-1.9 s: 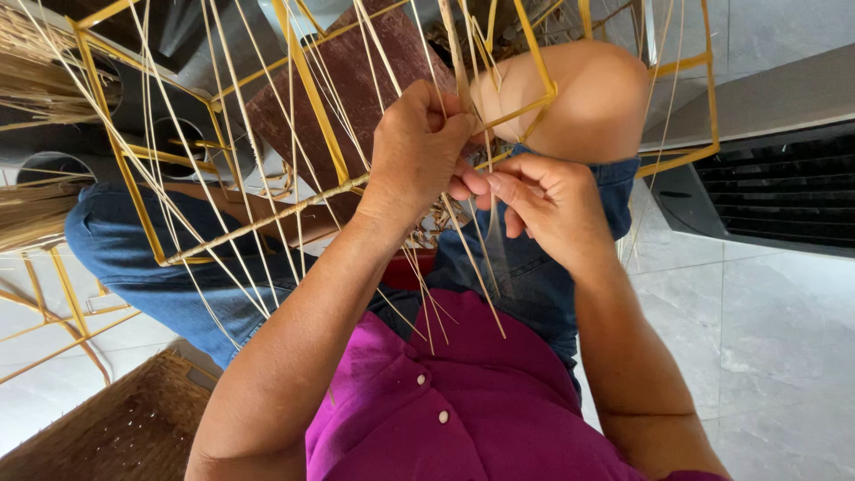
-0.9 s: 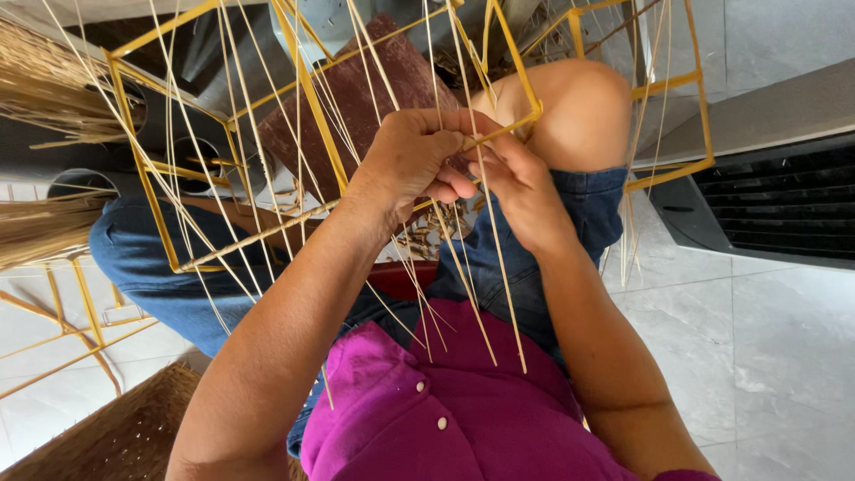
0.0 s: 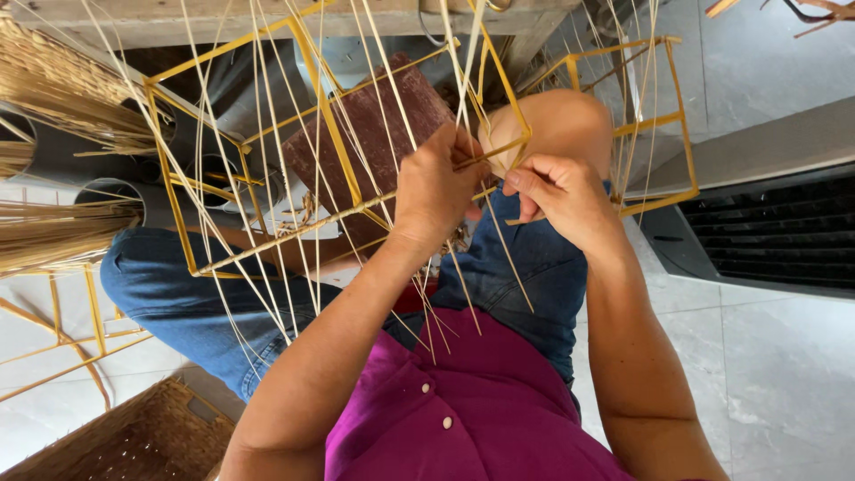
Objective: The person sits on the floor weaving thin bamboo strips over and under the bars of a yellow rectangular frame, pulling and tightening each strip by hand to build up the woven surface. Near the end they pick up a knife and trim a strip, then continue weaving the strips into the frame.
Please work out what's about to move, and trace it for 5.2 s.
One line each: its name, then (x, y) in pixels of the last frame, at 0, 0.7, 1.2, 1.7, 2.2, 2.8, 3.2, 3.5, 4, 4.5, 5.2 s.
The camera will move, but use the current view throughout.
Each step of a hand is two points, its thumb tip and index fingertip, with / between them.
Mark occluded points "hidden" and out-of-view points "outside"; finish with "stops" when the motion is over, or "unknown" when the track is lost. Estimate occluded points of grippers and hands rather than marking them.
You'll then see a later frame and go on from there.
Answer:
pair of thin bamboo sticks: (466, 107) (459, 94) (460, 87) (452, 90) (448, 88) (454, 94) (426, 92) (456, 92) (450, 94) (448, 89) (453, 84)
pair of thin bamboo sticks: hidden hidden hidden hidden hidden hidden hidden hidden (633, 156) (633, 144) (811, 101)
short flat dried fiber strip: (505, 171) (509, 206) (479, 82) (502, 165) (499, 164) (491, 178) (483, 183) (504, 145) (456, 101) (455, 100) (458, 91)
left hand: (488, 166)/(477, 157) (476, 169)/(467, 178) (478, 146)/(464, 175) (451, 163)/(440, 150) (473, 169)/(480, 155) (472, 157)/(467, 153) (467, 163)/(458, 158) (481, 159)/(484, 159) (475, 153)/(475, 159) stops
right hand: (512, 174)/(510, 192) (524, 150)/(495, 155) (486, 189)/(487, 136) (516, 168)/(506, 180) (518, 172)/(505, 163) (492, 187)/(485, 196) (485, 194)/(480, 200) (539, 138)/(514, 145) (646, 201)/(651, 200) (622, 183)/(630, 184) (852, 81)/(831, 86)

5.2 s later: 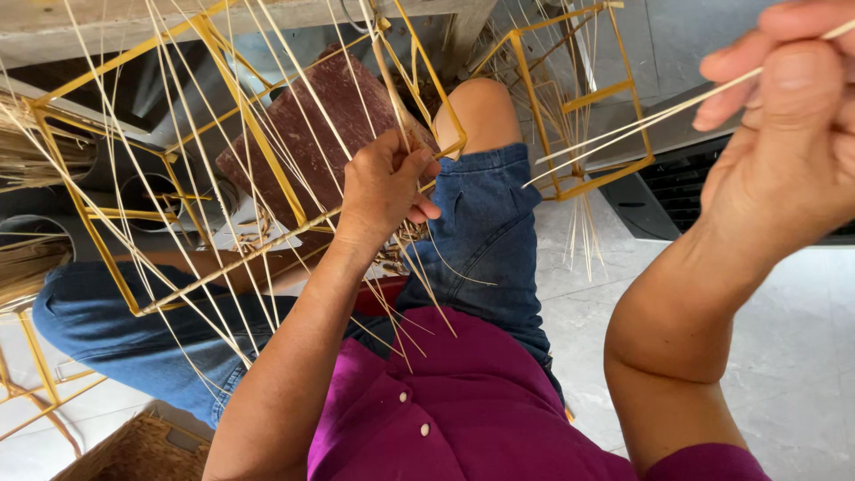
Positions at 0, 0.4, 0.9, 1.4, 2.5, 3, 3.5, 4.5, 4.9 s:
yellow rectangular wire frame: (256, 136) (259, 137) (257, 134) (260, 134) (271, 150) (273, 149) (267, 145) stops
pair of thin bamboo sticks: (755, 73) (663, 75) (519, 24) (448, 52) (433, 145) (434, 137) (432, 140) (413, 109) (406, 115)
short flat dried fiber strip: (394, 87) (398, 88) (390, 83) (389, 96) (393, 114) (407, 122) hidden (455, 157) (473, 154)
left hand: (424, 150)/(426, 155) (426, 149)/(425, 156) (426, 147)/(423, 151) (428, 146)/(426, 152) (424, 149)/(416, 150) (423, 148)/(409, 145) (427, 150)/(437, 149) (437, 143)/(438, 163) (434, 150)/(433, 143)
right hand: (794, 51)/(773, 57) (626, 79)/(617, 86) outside/(563, 14) (439, 21)/(431, 33) (456, 222)/(457, 234) (464, 226)/(459, 235) (420, 168)/(410, 129) (469, 174)/(458, 160) (474, 147)/(466, 161)

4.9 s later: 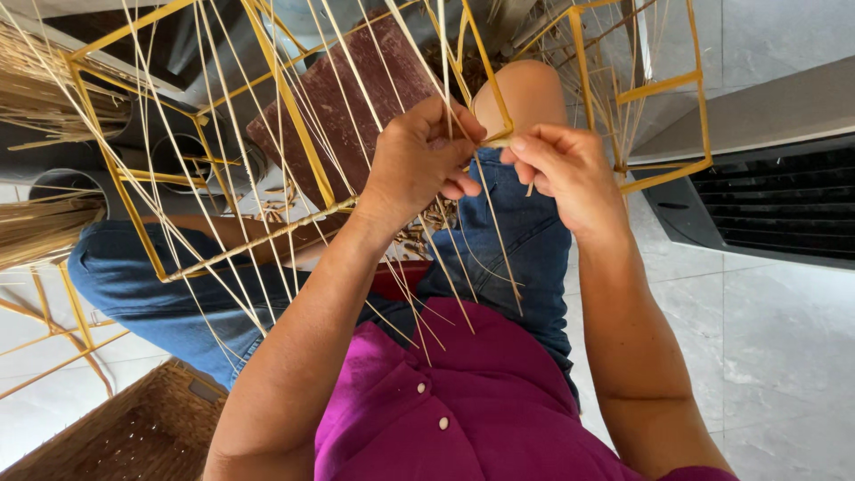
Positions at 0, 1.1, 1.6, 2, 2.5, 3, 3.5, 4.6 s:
yellow rectangular wire frame: (297, 120) (285, 118) (275, 113) (302, 101) (307, 95) (308, 100) (304, 95) (283, 112)
pair of thin bamboo sticks: (448, 100) (456, 79) hidden hidden hidden hidden hidden hidden
short flat dried fiber strip: (514, 147) (504, 156) (469, 133) (496, 142) (488, 146) (489, 146) (494, 137) (487, 145)
left hand: (474, 141)/(473, 133) (475, 134)/(476, 148) (394, 152)/(394, 132) outside outside outside unknown
right hand: (517, 139)/(506, 154) (507, 168)/(513, 157) (483, 88)/(491, 92) (501, 87)/(502, 101) (501, 87)/(500, 96) (497, 86)/(497, 96) (497, 74)/(501, 76) (523, 100)/(509, 86)

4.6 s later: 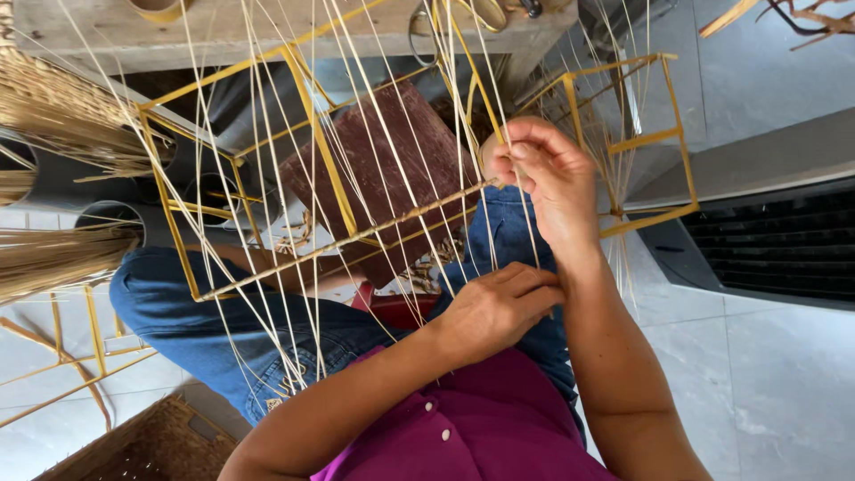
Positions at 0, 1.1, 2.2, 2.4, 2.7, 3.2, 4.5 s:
yellow rectangular wire frame: (325, 150) (324, 150) (333, 160) (336, 161) (338, 162) (338, 159) (329, 144)
pair of thin bamboo sticks: (505, 127) (465, 117) (470, 133) (468, 136) (470, 135) (461, 132) (455, 108)
pair of thin bamboo sticks: hidden (582, 75) (499, 163) (498, 166) (498, 171) (498, 171) (476, 161)
short flat dried fiber strip: (497, 180) hidden (493, 153) (481, 141) (482, 143) (480, 135) (503, 169)
left hand: (547, 308)/(558, 294) (496, 171)/(493, 173) (499, 172)/(488, 169) (496, 170)/(488, 168) (495, 170)/(485, 168) (491, 170)/(480, 167) (501, 175)/(489, 168)
right hand: (528, 143)/(516, 132) (584, 89)/(591, 89) (495, 142)/(498, 139) (524, 157)/(525, 155) (514, 227)/(515, 232) (521, 237)/(511, 241) (508, 158)/(507, 172)

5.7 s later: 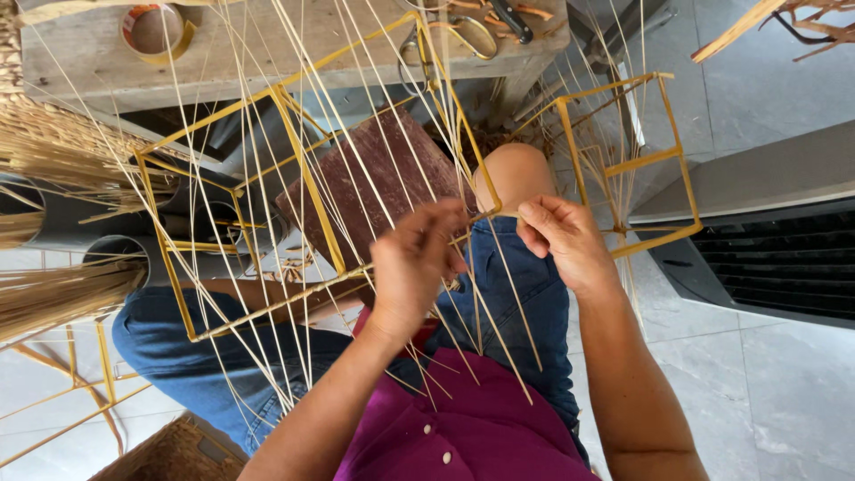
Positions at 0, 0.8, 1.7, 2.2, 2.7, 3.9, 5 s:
pair of thin bamboo sticks: (461, 154) (339, 82) (239, 64) (259, 63) (242, 61) (256, 59) (279, 43)
short flat dried fiber strip: (512, 212) (490, 205) hidden hidden hidden hidden hidden
left hand: (455, 220)/(455, 196) (487, 207)/(484, 209) (483, 211)/(479, 216) (484, 208)/(481, 211) (485, 214)/(482, 214) (483, 210)/(480, 214) (480, 207)/(477, 208)
right hand: (525, 205)/(523, 224) (494, 165)/(488, 176) outside outside outside outside outside

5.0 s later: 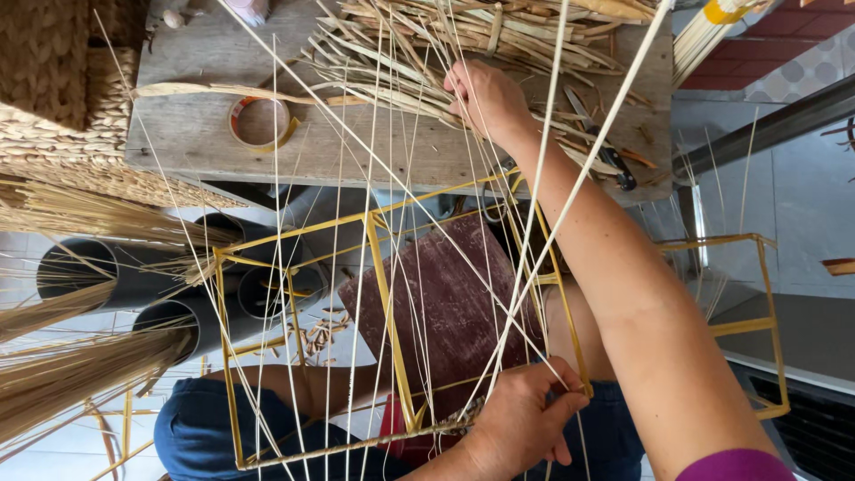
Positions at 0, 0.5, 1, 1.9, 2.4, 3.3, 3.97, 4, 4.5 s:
yellow rectangular wire frame: (391, 323) (391, 317) (392, 326) (409, 354) (412, 357) (413, 357) (415, 360) (414, 360) (422, 366)
pair of thin bamboo sticks: (394, 180) (368, 187) (409, 196) (548, 341) (547, 344) (550, 344) (532, 359) (531, 357) (562, 355)
long flat dried fiber strip: hidden (431, 34) (579, 102) (786, 417) (768, 401) (746, 401) (604, 394) (602, 393) (649, 422)
left hand: (584, 401)/(578, 398) (585, 400)/(580, 398) (584, 402)/(579, 397) (590, 408)/(589, 393) (577, 407)/(586, 392) (591, 408)/(591, 400) (597, 410)/(588, 404) (599, 407)/(586, 403) (603, 396)/(588, 389)
right hand: (449, 106)/(450, 89) (444, 38)/(443, 40) outside/(615, 1) (718, 394)/(698, 378) (699, 379)/(679, 366) (683, 386)/(652, 368) (592, 384)/(596, 379) (587, 377)/(590, 372) (647, 431)/(644, 406)

